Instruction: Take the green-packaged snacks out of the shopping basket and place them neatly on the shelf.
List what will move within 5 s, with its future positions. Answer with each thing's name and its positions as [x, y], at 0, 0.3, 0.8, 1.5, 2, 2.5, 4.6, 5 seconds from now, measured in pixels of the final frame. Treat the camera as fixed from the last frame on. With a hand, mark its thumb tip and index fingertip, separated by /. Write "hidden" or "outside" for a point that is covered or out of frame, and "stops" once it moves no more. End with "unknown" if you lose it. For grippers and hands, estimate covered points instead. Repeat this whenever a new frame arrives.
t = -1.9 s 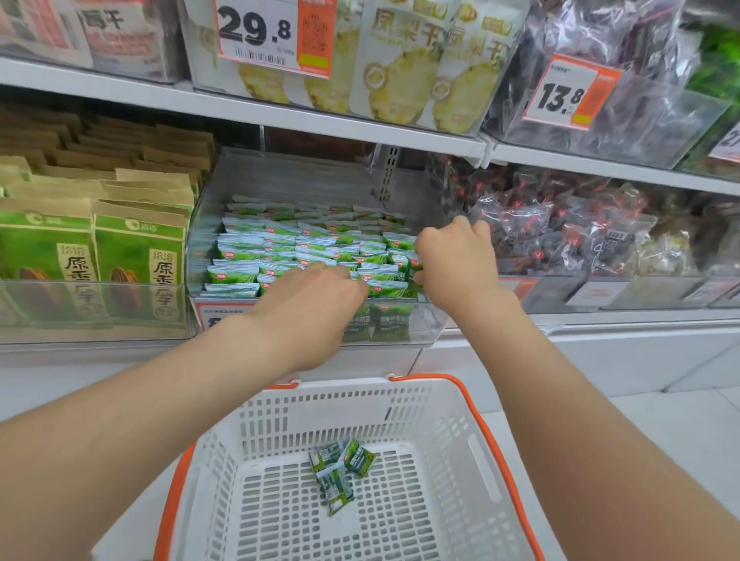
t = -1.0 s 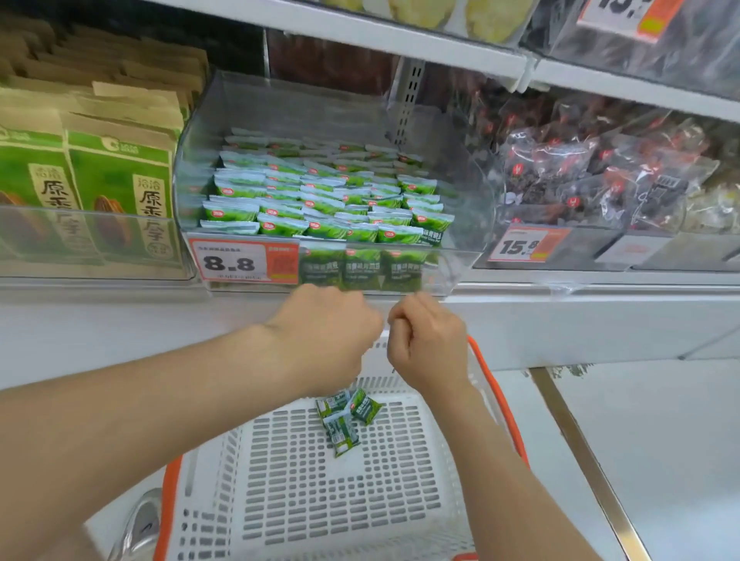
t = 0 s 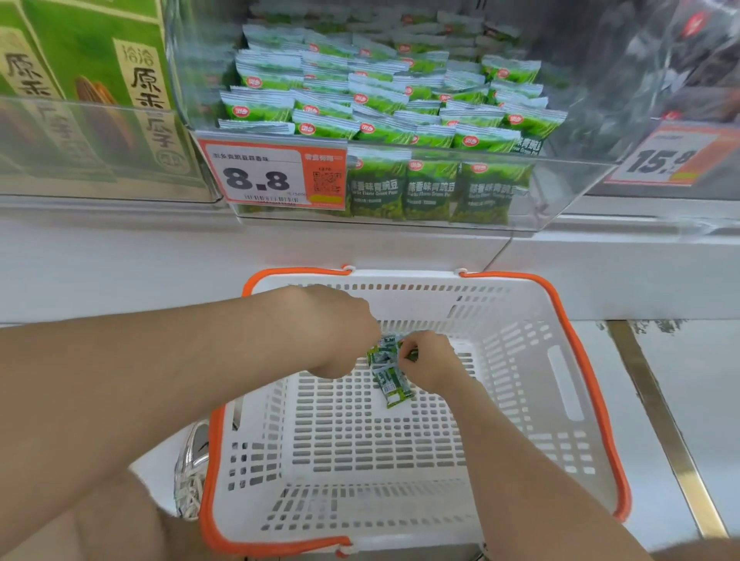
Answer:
small green snack packet: [408, 352] [388, 323] [449, 276] outside hidden hidden hidden hidden
small green snack packet: [393, 386] [393, 386] [393, 386] [393, 386] [393, 386] [393, 386] [367, 317] [439, 206]
left hand: [340, 340]/[334, 345] [355, 301]/[356, 309] [432, 219]/[433, 252] [481, 102]/[476, 120] [484, 194]/[475, 188] [491, 213]/[472, 182] [347, 276]/[335, 276] [419, 135]/[378, 180]
right hand: [411, 360]/[408, 366] [380, 334]/[404, 327] [454, 261]/[447, 244] [556, 29]/[615, 2] [539, 133]/[542, 104] [548, 109]/[553, 91] [365, 315]/[354, 316] [426, 194]/[432, 193]

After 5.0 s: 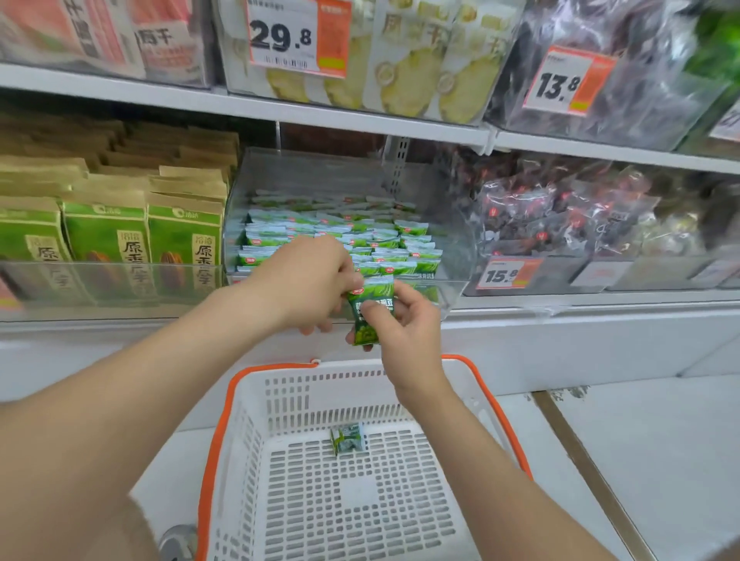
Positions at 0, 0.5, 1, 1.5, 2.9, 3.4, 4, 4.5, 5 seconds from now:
small green snack packet: [372, 309] [393, 259] [429, 249] hidden hidden hidden hidden hidden hidden
small green snack packet: [347, 438] [347, 438] [347, 438] [347, 438] [347, 438] [341, 437] [333, 427] [364, 365] [401, 212]
left hand: [358, 274]/[339, 297] [384, 218]/[367, 243] [377, 259]/[391, 269] [403, 297]/[388, 297] [336, 411]/[323, 405] unknown
right hand: [365, 303]/[369, 302] [383, 253]/[388, 254] [421, 247]/[425, 229] [436, 259]/[437, 247] [388, 397]/[392, 401] [360, 466]/[349, 460] [336, 436]/[335, 419] [354, 358]/[365, 365] [407, 213]/[391, 200]

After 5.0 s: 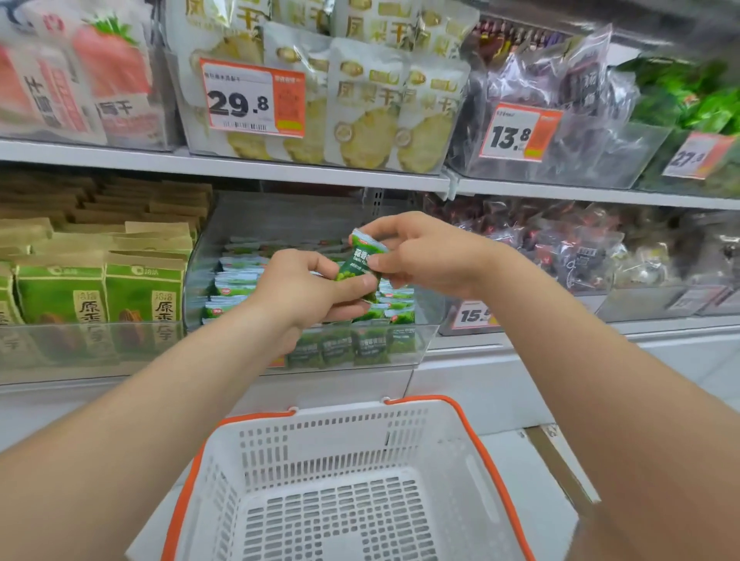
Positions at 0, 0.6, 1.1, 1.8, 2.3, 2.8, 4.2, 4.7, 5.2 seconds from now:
small green snack packet: [362, 263] [405, 296] hidden hidden hidden hidden hidden hidden hidden
left hand: [372, 288]/[343, 279] [370, 314]/[366, 314] [363, 328]/[359, 323] [371, 315]/[367, 313] [375, 329]/[361, 302] [341, 309]/[333, 307] [338, 282]/[329, 287] [337, 305]/[329, 275] [309, 331]/[299, 322]
right hand: [369, 263]/[354, 251] [409, 292]/[397, 277] [407, 309]/[394, 312] [407, 284]/[390, 280] [411, 305]/[394, 297] [366, 300]/[363, 297] [364, 303]/[364, 297] [332, 316]/[340, 279] [326, 326]/[324, 308]

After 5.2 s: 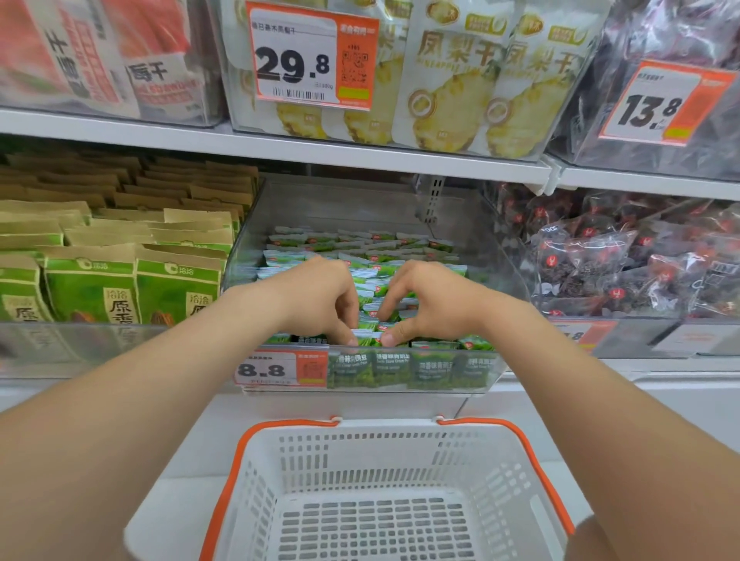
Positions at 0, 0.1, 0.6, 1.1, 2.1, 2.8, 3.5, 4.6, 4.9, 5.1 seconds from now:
left hand: [358, 346]/[348, 334] [358, 347]/[347, 335] [335, 342]/[328, 335] [316, 331]/[315, 321] [319, 306]/[316, 297] [322, 323]/[314, 288] [352, 289]/[322, 246] [357, 268]/[330, 249] [354, 270]/[321, 234] [346, 268]/[324, 241]
right hand: [379, 341]/[376, 318] [374, 340]/[378, 325] [362, 319]/[378, 318] [346, 345]/[354, 335] [356, 298]/[343, 296] [335, 322]/[338, 271] [383, 277]/[413, 247] [371, 258]/[385, 252] [372, 255]/[384, 247] [357, 270]/[370, 239]

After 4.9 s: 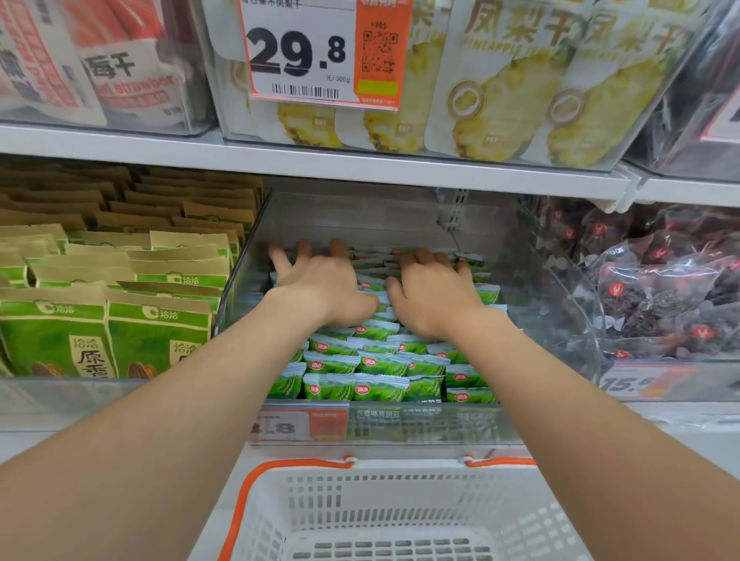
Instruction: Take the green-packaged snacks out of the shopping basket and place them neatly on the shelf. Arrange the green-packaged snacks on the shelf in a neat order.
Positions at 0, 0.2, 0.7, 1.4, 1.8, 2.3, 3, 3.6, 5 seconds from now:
left hand: [372, 296]/[334, 252] [363, 294]/[338, 260] [363, 298]/[342, 261] [388, 357]/[356, 293] [368, 387]/[363, 301] [418, 370]/[378, 351] [366, 348]/[359, 348] [381, 366]/[376, 352] outside
right hand: [393, 276]/[405, 266] [375, 295]/[390, 256] [371, 318]/[393, 267] [412, 332]/[435, 285] [460, 387]/[468, 358] [453, 356]/[470, 358] [465, 356]/[448, 354] [460, 367]/[434, 358] [80, 251]/[160, 257]

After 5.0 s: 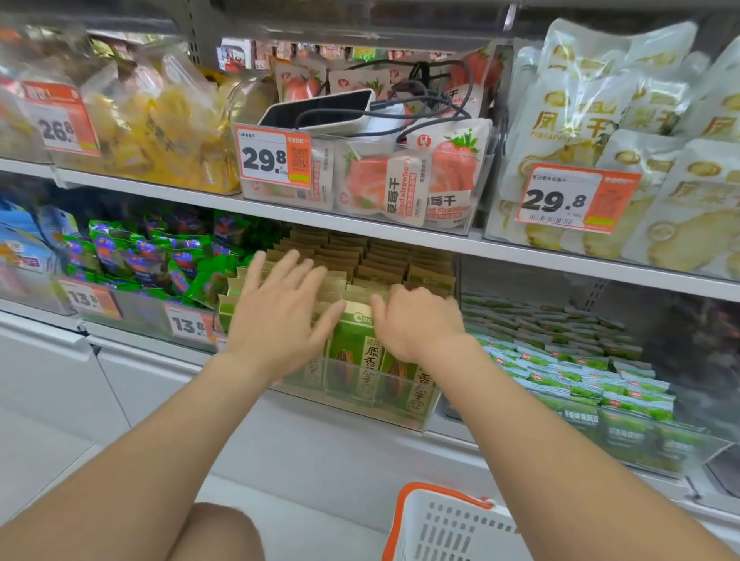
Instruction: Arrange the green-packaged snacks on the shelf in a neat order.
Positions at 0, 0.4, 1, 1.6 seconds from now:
left hand: [340, 298]/[324, 272] [308, 287]/[308, 276] [322, 330]/[294, 319] [310, 357]/[297, 332]
right hand: [379, 292]/[401, 301] [344, 292]/[362, 289] [363, 374]/[378, 367] [376, 374]/[396, 360]

